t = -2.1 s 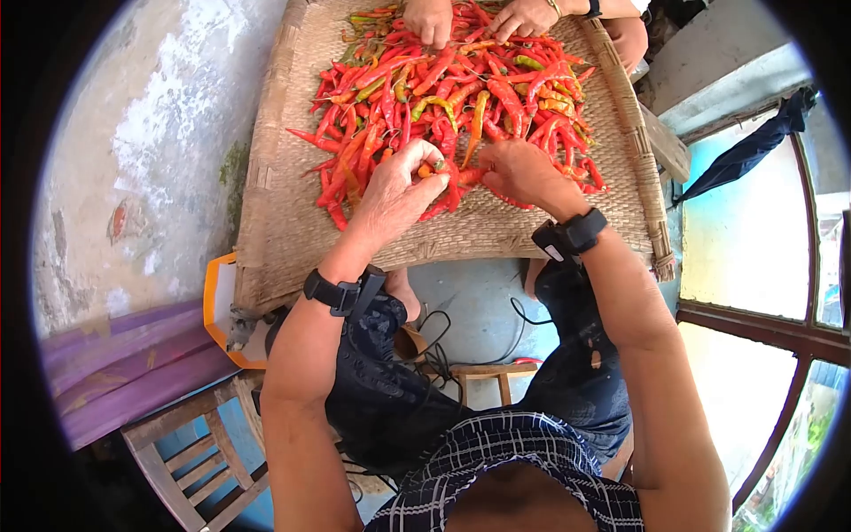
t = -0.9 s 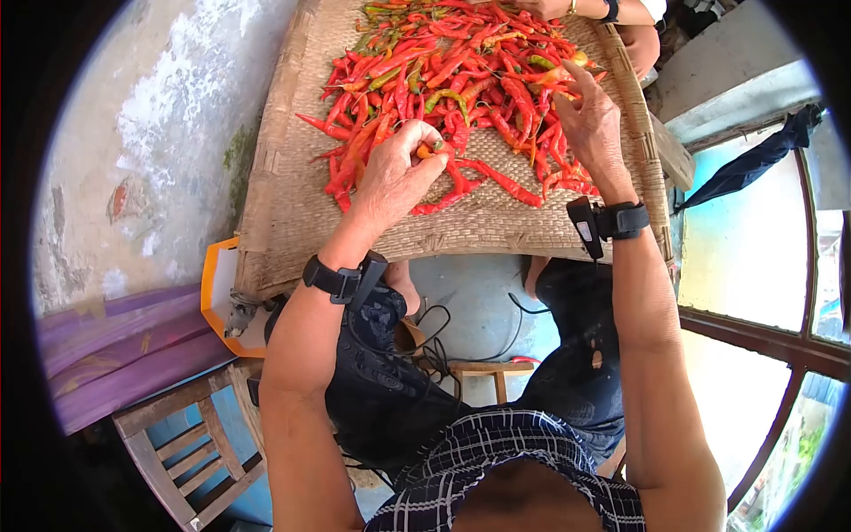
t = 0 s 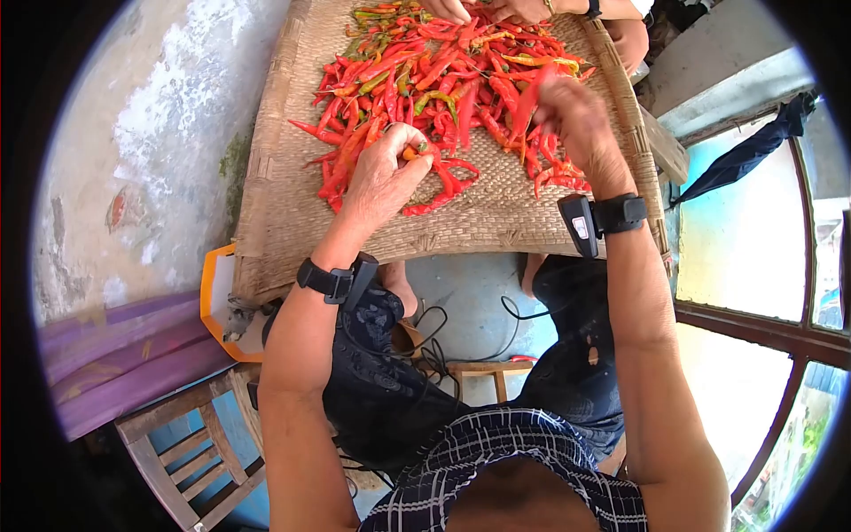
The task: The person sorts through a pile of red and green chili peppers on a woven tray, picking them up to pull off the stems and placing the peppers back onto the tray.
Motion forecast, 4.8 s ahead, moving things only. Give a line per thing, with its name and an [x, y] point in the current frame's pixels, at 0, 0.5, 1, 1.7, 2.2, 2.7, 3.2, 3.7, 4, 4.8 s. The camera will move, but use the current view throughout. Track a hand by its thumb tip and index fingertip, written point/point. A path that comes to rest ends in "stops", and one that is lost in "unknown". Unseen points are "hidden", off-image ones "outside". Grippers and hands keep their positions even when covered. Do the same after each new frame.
small orange chili: [411, 153] [411, 152] [412, 152] [407, 153] [405, 154] [409, 158] [411, 162] [415, 164] stops
slender red chili: hidden hidden hidden [490, 173] [490, 173] [490, 173] [483, 186] [513, 138] [532, 116] hidden
right hand: [544, 86]/[532, 90] [467, 175]/[476, 163] [481, 177]/[485, 166] [583, 74]/[585, 68] [502, 159]/[502, 148] [560, 100]/[564, 84] [501, 192]/[496, 181] [507, 154]/[504, 146] [538, 113]/[542, 118] [475, 159]/[471, 149]

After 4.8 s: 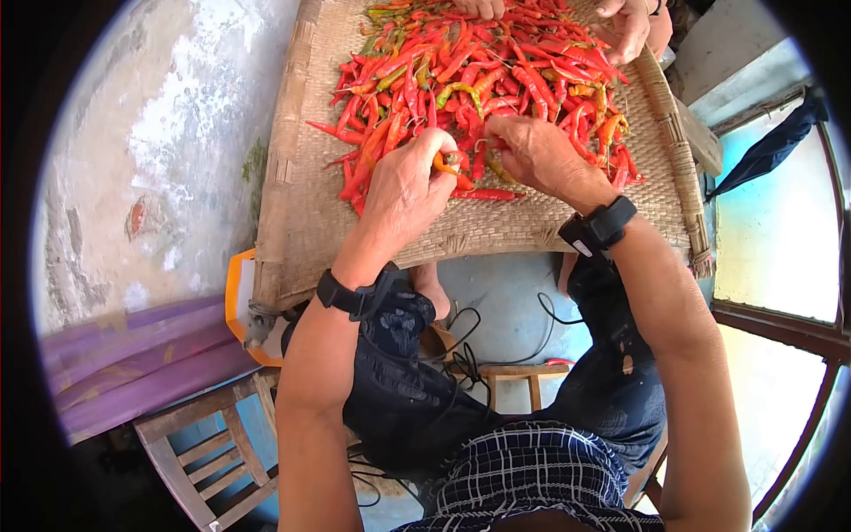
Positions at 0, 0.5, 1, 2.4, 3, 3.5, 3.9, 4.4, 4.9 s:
small orange chili: [443, 164] [441, 164] [452, 171] [465, 203] [474, 199] hidden hidden hidden hidden
curved yellow-green chili: [499, 169] [499, 169] [499, 169] [518, 182] [590, 67] stops
straight pointed red chili: [485, 194] [485, 194] [485, 194] [485, 194] [485, 194] [485, 194] [485, 194] [530, 171] hidden
tapered red chili: hidden [518, 178] [518, 178] [518, 178] [491, 139] [487, 109] hidden hidden hidden
left hand: [450, 165]/[446, 152] [446, 165]/[444, 151] [452, 172]/[452, 157] [451, 197]/[457, 187] [447, 190]/[454, 176] [446, 206]/[455, 182] [464, 203]/[476, 176] [501, 191]/[500, 164] [487, 101]/[467, 53]
right hand: [504, 153]/[498, 142] [533, 154]/[538, 147] [549, 121]/[547, 96] [532, 180]/[533, 174] [521, 141]/[513, 128] [524, 127]/[524, 120] [531, 167]/[523, 146] [537, 184]/[534, 173] [602, 113]/[596, 99]

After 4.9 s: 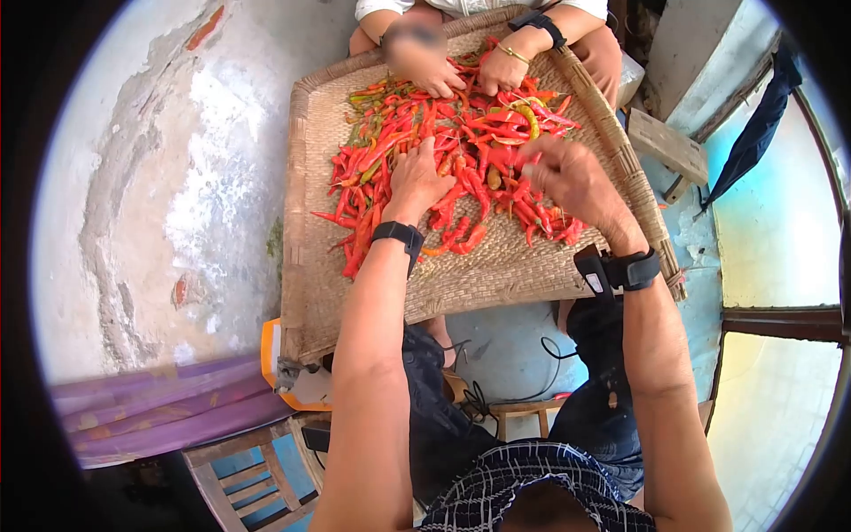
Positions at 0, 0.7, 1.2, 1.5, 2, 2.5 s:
large red chili: hidden [460, 167] [463, 167] [502, 136] hidden hidden
left hand: [449, 179]/[427, 138] [448, 253]/[463, 236] [399, 256]/[409, 244] [406, 245]/[414, 225] [453, 235]/[449, 201] [433, 252]/[438, 234]
right hand: [527, 183]/[523, 169] [480, 211]/[477, 198] [487, 178]/[489, 174] [509, 135]/[507, 143] [497, 194]/[498, 179] [506, 205]/[506, 198]

